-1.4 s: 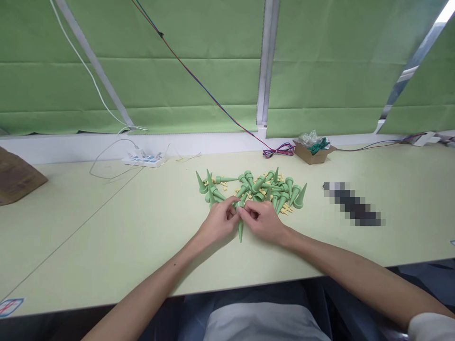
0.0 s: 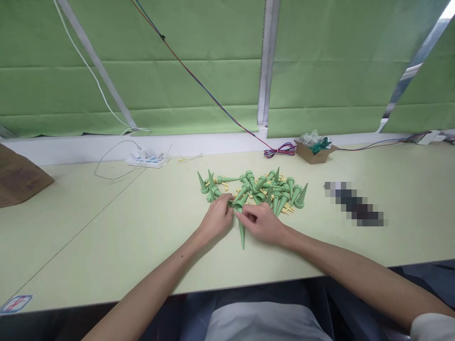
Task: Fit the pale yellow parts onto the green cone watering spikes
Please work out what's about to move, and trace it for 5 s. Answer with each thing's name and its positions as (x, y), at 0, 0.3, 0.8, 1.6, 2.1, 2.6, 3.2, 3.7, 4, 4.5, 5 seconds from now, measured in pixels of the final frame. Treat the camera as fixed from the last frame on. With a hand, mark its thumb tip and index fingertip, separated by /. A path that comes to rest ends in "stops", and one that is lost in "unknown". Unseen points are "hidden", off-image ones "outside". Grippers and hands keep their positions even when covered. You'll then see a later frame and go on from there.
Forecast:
green cone watering spike: (242, 228) (242, 228) (242, 228) (242, 228) (242, 228) (242, 228) (242, 229) (239, 218) (236, 211) (234, 206) (234, 207)
pale yellow valve part: hidden hidden (246, 197) (247, 187) (249, 193) (251, 191) (249, 192) (249, 194) (248, 196) (242, 200) (242, 200)
left hand: (227, 208)/(237, 199) (229, 209)/(239, 200) (228, 210)/(238, 198) (242, 204)/(248, 190) (243, 206)/(251, 197) (241, 205)/(241, 209) (247, 215)/(239, 219) (241, 202)/(236, 207) (239, 199)/(233, 204) stops
right hand: (239, 214)/(254, 223) (246, 201)/(256, 213) (247, 198)/(256, 209) (250, 194)/(247, 186) (251, 194)/(251, 196) (252, 192)/(252, 198) (250, 195)/(249, 199) (250, 195)/(249, 197) (250, 195)/(248, 197) (249, 197)/(248, 201) (248, 197)/(247, 202)

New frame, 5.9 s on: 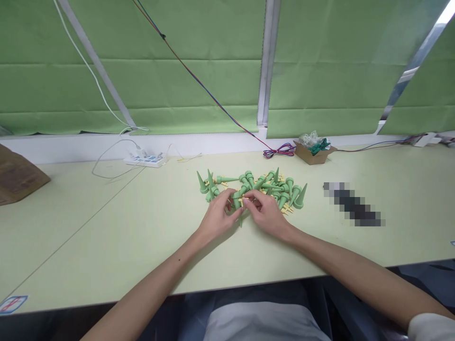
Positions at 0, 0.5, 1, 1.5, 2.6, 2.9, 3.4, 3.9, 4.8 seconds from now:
right hand: (245, 201)/(243, 203) (244, 199)/(244, 201) (244, 198)/(247, 205) (244, 200)/(245, 203) (245, 195)/(254, 209) (244, 198)/(249, 207) (247, 194)/(254, 211) (248, 193)/(253, 213) (246, 197)/(257, 210)

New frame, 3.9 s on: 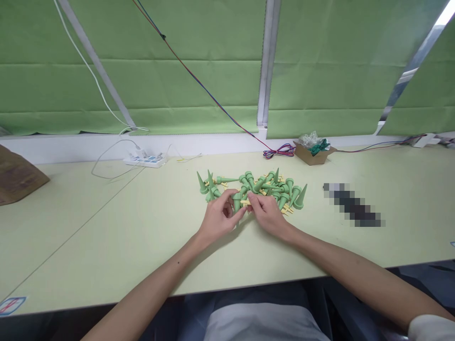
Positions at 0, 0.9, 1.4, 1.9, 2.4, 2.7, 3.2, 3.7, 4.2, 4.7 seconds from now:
right hand: (248, 193)/(253, 213) (246, 197)/(257, 211) (247, 196)/(251, 208) (245, 201)/(246, 207) (247, 196)/(257, 212) (246, 196)/(255, 209) (245, 200)/(245, 202) (246, 197)/(253, 209) (247, 197)/(247, 205) (246, 199)/(248, 207)

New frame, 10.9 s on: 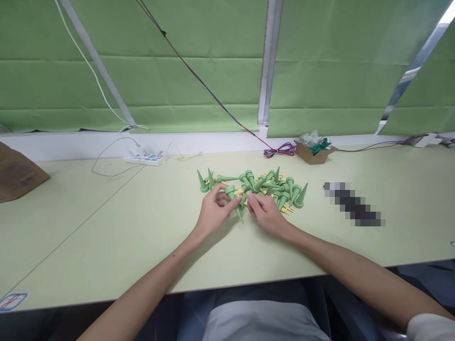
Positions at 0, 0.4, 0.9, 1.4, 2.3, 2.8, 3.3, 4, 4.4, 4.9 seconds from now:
green cone watering spike: (234, 201) (232, 200) (240, 201) (243, 199) (250, 200) (252, 209) stops
left hand: (242, 198)/(230, 193) (236, 190)/(227, 199) (239, 193)/(235, 202) (241, 194)/(235, 203) (242, 202)/(240, 212) (238, 204)/(238, 200) (239, 207)/(239, 201) (242, 210)/(241, 201) (244, 207)/(243, 201) (232, 200)/(236, 194)
right hand: (247, 194)/(254, 213) (237, 212)/(245, 214) (247, 196)/(249, 205) (252, 192)/(253, 198) (258, 188)/(258, 193) (251, 192)/(254, 202) (248, 194)/(252, 206) (249, 200)/(249, 198) (253, 202)/(251, 203) (234, 238)/(241, 247)

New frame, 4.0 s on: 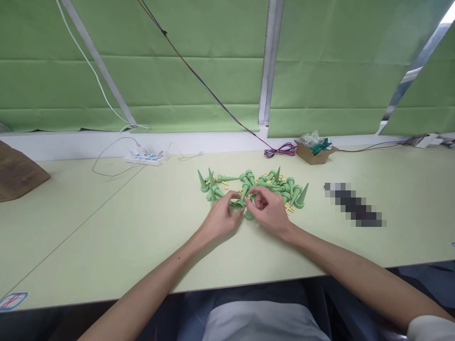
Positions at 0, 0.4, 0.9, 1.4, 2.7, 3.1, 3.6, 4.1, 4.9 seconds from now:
green cone watering spike: (213, 195) (213, 195) (213, 195) (213, 195) (213, 195) (213, 195) (219, 198) (221, 194) (222, 197)
left hand: (243, 210)/(241, 201) (244, 206)/(243, 201) (232, 200)/(236, 194) (227, 198)/(231, 204) (219, 179)/(225, 182) (227, 185)/(221, 186) (232, 181)/(225, 188) (232, 195)/(227, 197) (231, 201)/(228, 202)
right hand: (249, 200)/(249, 197) (253, 202)/(251, 203) (234, 237)/(241, 246) (232, 241)/(238, 248) (225, 238)/(232, 244) (224, 239)/(231, 244) (224, 238)/(231, 244) (225, 237)/(232, 243) (228, 235)/(234, 241)

